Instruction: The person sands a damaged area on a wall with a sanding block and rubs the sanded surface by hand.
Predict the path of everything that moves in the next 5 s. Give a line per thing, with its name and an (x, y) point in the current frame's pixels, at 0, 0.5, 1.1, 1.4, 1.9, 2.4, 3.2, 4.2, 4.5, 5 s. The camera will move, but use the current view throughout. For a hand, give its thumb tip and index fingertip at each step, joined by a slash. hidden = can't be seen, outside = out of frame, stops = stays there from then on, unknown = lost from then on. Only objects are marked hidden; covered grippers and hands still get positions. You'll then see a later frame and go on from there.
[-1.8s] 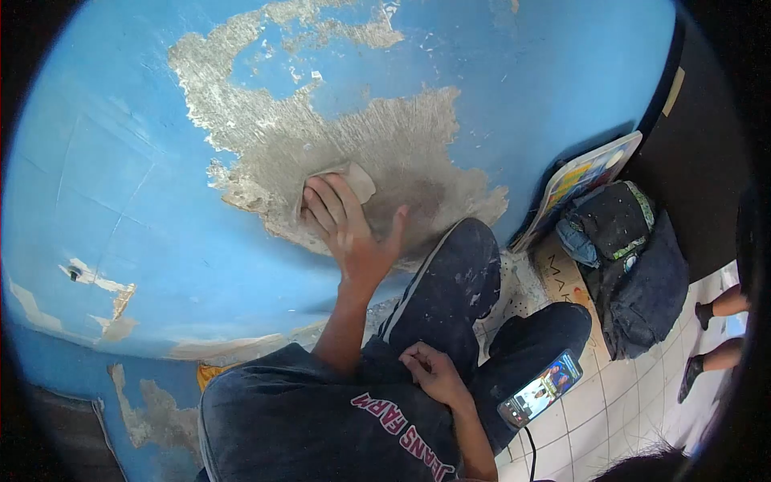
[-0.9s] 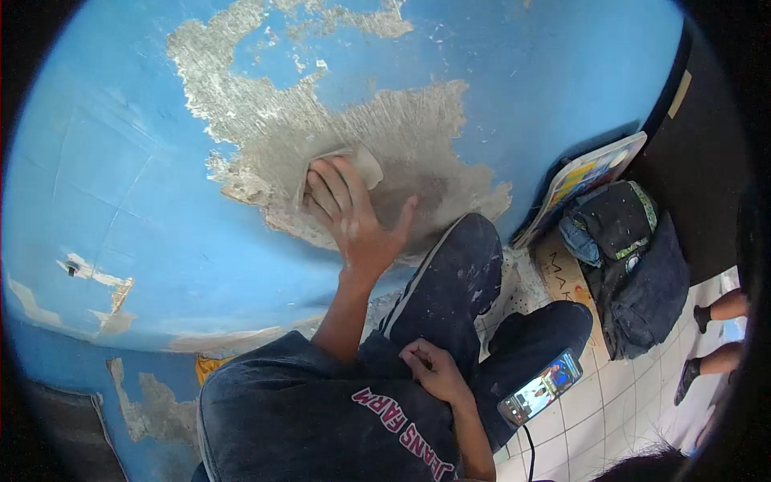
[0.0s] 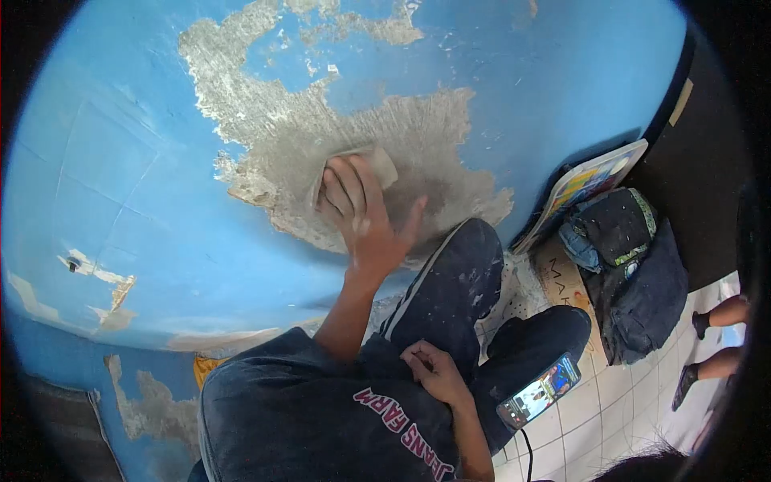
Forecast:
folded gray sandpaper: (361, 172) (364, 176) (344, 171) (343, 157) (348, 162) (333, 165) (297, 150) (307, 153) (310, 154) hidden
left hand: (420, 196)/(344, 156) (419, 195)/(346, 157) (412, 199)/(334, 160) (411, 177)/(320, 149) (405, 182)/(328, 150) (394, 180)/(311, 153) (386, 168)/(284, 143) unknown
right hand: (408, 358)/(406, 356) (407, 359)/(406, 358) (408, 359)/(406, 357) (408, 359)/(406, 357) (407, 358)/(405, 357) (406, 359)/(404, 357) (406, 359)/(405, 356) (566, 386)/(574, 379) (480, 381)/(492, 366) (398, 375)/(403, 367)

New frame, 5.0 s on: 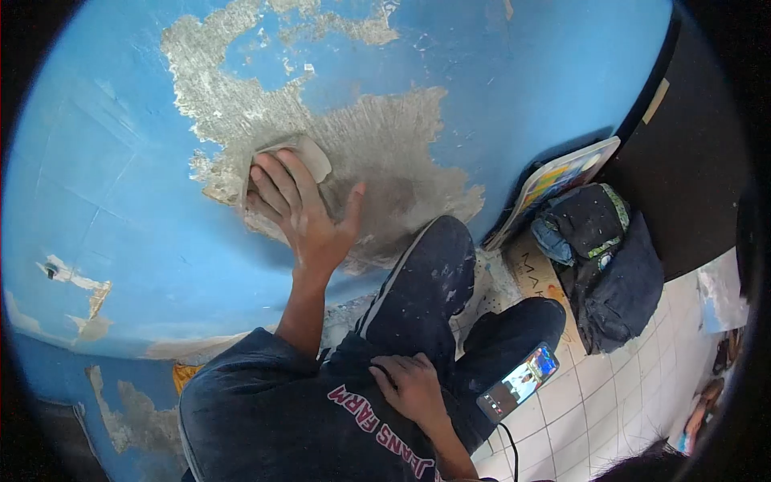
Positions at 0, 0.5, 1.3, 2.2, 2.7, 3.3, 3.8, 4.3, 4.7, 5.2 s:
folded gray sandpaper: hidden hidden (286, 140) (285, 138) (285, 140) (284, 142) (286, 142) (312, 155) (236, 124) (235, 111)
smartphone: (518, 382) (513, 387) (614, 319) (647, 274) stops
right hand: (376, 372)/(381, 363) (469, 405)/(515, 404) (583, 325)/(633, 352) (632, 278)/(670, 293) (623, 306)/(642, 310) (619, 300)/(643, 305) (554, 291)/(571, 279) (524, 305)/(542, 304) (531, 298)/(548, 292) (560, 329)/(568, 332)

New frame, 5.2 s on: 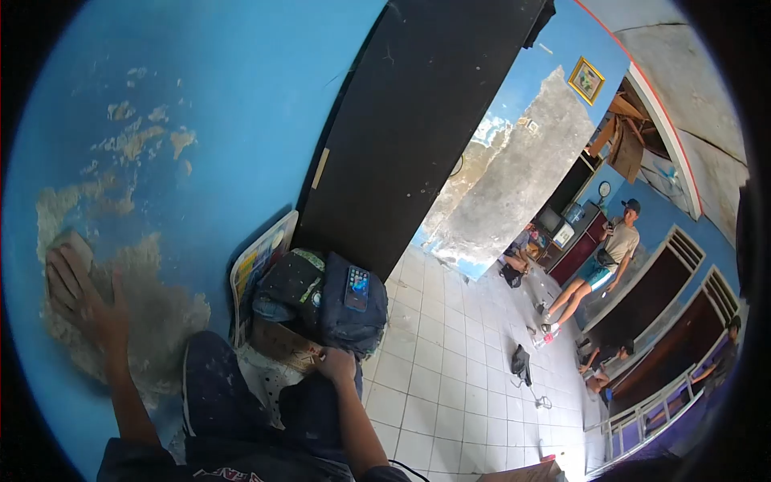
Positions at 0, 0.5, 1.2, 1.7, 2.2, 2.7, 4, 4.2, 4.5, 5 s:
folded gray sandpaper: (70, 259) (61, 194) (69, 198) (69, 197) (81, 211) (111, 250) (126, 257) (90, 202) (111, 248) (111, 256)
left hand: (107, 262)/(65, 247) (128, 192)/(58, 188) (118, 208)/(64, 182) (121, 208)/(65, 182) (119, 225)/(72, 197) (142, 268)/(116, 230) (157, 288)/(136, 242) (119, 231)/(86, 187) (141, 278)/(111, 237) (142, 280)/(111, 245)
right hand: (312, 356)/(322, 355) (332, 381)/(343, 380) (497, 481)/(492, 451) (382, 426)/(399, 405) (384, 418)/(411, 406) (336, 420)/(359, 410) (353, 408)/(358, 409) (351, 411)/(361, 408) (339, 418)/(356, 410) (351, 406)/(357, 408)

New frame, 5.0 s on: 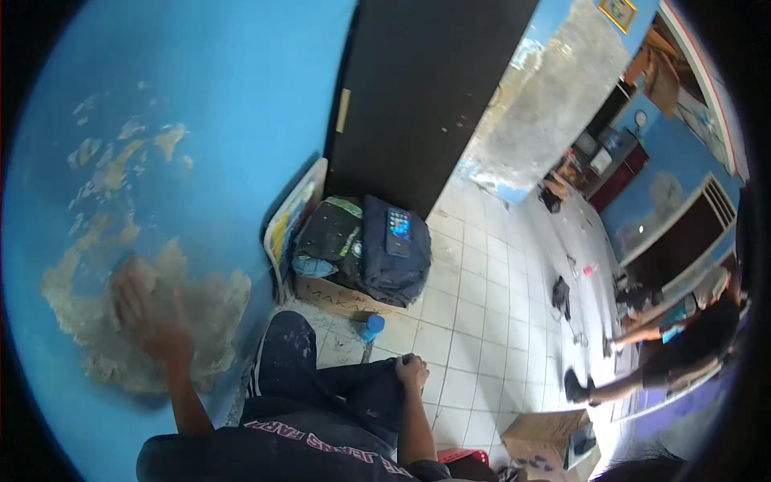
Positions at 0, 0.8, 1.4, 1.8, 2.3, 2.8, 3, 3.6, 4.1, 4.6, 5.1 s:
folded gray sandpaper: (133, 283) (127, 274) (106, 265) (108, 265) (79, 275) (82, 262) (113, 259) (79, 272) (107, 274) (126, 273) (115, 266)
left hand: (171, 292)/(129, 274) (163, 267)/(118, 259) (146, 267)/(100, 264) (150, 263)/(101, 260) (124, 264)/(82, 266) (120, 261)/(75, 269) (147, 266)/(101, 265) (129, 258)/(79, 261) (144, 266)/(105, 259) (169, 262)/(126, 255) (169, 276)/(112, 259)
right hand: (400, 357)/(405, 357) (395, 360)/(402, 359) (395, 360)/(401, 360) (395, 360)/(401, 360) (395, 361)/(401, 360) (395, 362)/(401, 361) (394, 361)/(400, 360) (395, 361)/(403, 360) (395, 363)/(402, 361) (383, 383)/(403, 370) (382, 383)/(397, 369)

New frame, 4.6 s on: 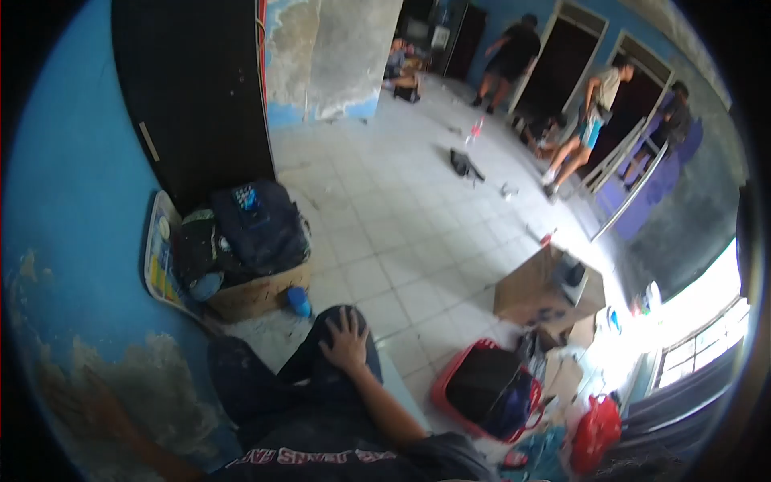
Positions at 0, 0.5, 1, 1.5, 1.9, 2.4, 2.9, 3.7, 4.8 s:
folded gray sandpaper: (58, 383) (52, 385) (53, 381) (87, 383) (82, 373) (81, 375) (85, 369) (77, 379) (96, 380)
left hand: (77, 356)/(47, 367) (86, 368)/(46, 379) (87, 360)/(48, 375) (115, 373)/(77, 374) (108, 361)/(72, 363) (106, 358)/(73, 368) (111, 358)/(75, 360) (106, 366)/(70, 376) (119, 386)/(87, 384)
right hand: (322, 343)/(330, 320) (320, 343)/(323, 322) (286, 430)/(282, 424) (293, 371)/(296, 350) (323, 334)/(336, 306) (326, 318)/(339, 310) (325, 318)/(337, 310) (325, 318)/(336, 311) (318, 329)/(328, 311)

